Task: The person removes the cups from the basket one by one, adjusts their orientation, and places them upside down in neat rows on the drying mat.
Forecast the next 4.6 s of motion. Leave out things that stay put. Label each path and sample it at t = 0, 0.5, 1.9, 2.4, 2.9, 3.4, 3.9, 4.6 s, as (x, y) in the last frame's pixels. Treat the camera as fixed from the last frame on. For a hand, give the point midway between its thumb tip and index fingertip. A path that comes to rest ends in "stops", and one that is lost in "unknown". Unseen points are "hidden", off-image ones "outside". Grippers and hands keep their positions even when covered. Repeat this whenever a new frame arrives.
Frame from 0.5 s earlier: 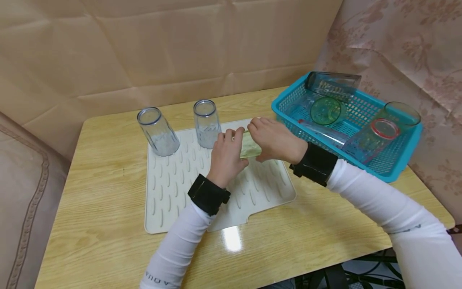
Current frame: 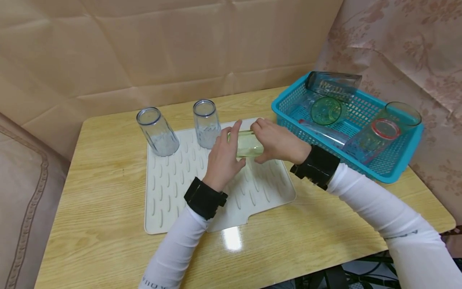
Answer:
green glass cup: (253, 144) (254, 137) (250, 117) stops
left hand: (244, 141) (234, 152) (173, 169) stops
right hand: (255, 147) (256, 139) (249, 115) (250, 114) (252, 115) (253, 115) (254, 114) (264, 123)

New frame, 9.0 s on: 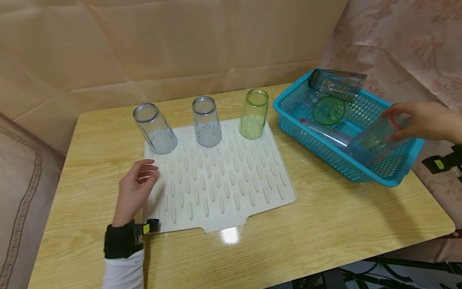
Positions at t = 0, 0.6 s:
pink glass cup: (376, 139) (383, 116)
right hand: (386, 129) (393, 108)

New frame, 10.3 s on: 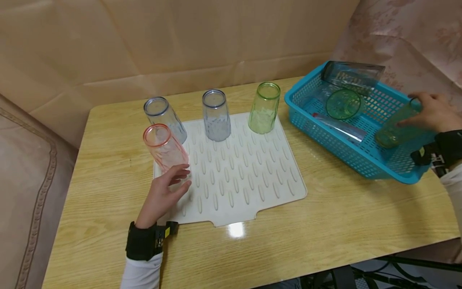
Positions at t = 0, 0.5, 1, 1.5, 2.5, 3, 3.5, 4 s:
yellow glass cup: (405, 124) (404, 127) (404, 125) (407, 114) (395, 107) (383, 103) (361, 104) (345, 104)
right hand: (410, 108) (408, 114) (410, 110) (411, 101) (394, 90) (381, 85) (358, 90) (343, 92)

